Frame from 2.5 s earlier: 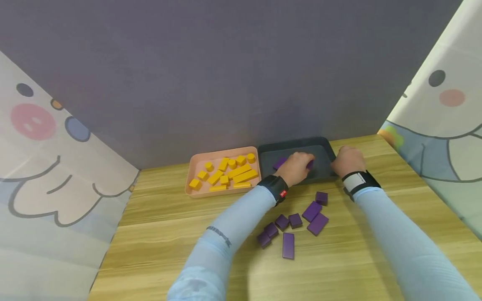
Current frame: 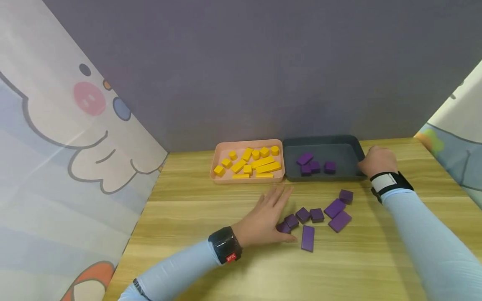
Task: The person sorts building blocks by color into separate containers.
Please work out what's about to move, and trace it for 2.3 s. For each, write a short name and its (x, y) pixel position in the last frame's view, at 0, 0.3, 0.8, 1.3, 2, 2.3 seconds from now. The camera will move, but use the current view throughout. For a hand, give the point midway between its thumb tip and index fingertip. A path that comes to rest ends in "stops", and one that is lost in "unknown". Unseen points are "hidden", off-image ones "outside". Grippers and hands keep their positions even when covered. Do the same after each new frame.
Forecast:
purple cube block: (283, 228) (283, 228) (283, 228) (284, 228) (274, 206) (275, 175)
left hand: (297, 217) (298, 227) (299, 227) (293, 229) (283, 210) (285, 182)

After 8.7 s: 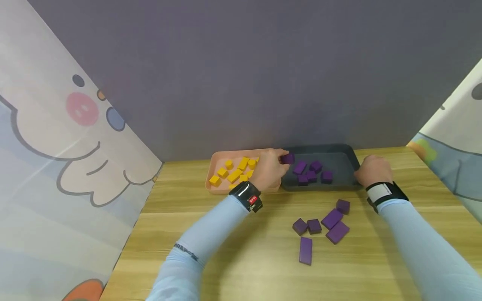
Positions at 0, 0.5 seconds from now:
purple cube block: (288, 158) (296, 147)
left hand: (291, 159) (300, 147)

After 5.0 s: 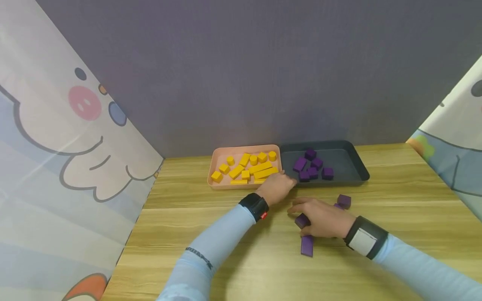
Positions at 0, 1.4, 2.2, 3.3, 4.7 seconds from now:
purple cube block: (302, 221) (302, 204) (330, 154) (329, 155) (332, 160)
right hand: (296, 228) (304, 214) (329, 156) (332, 158) (314, 185)

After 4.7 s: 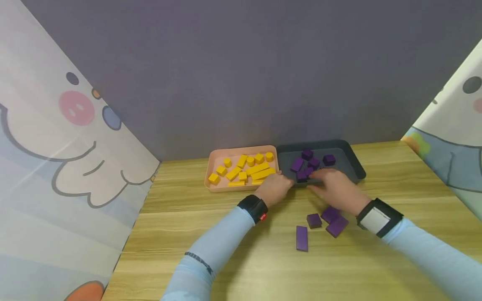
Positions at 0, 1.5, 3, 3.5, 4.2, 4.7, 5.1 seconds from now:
flat purple rectangular block: (302, 238) (295, 241) (342, 151) (343, 152) (340, 155) stops
right hand: (312, 185) (297, 250) (342, 154) (348, 156) (348, 162) stops

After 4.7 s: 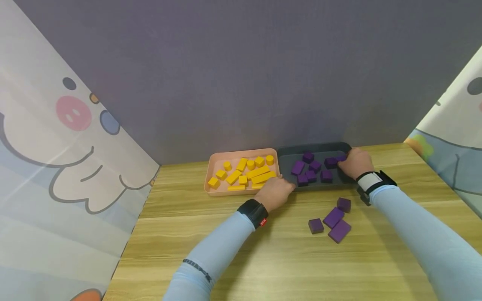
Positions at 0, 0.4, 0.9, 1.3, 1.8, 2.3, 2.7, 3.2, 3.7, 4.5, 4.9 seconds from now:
purple cube block: (316, 226) (316, 226) (316, 226) (316, 226) (316, 226) (312, 226) (310, 229) (310, 225) (329, 183) (341, 170) (339, 173)
right hand: (349, 164) (348, 165) (326, 168) (309, 199) (307, 234) (312, 238) (313, 239) (314, 236) (329, 191) (344, 175) (343, 177)

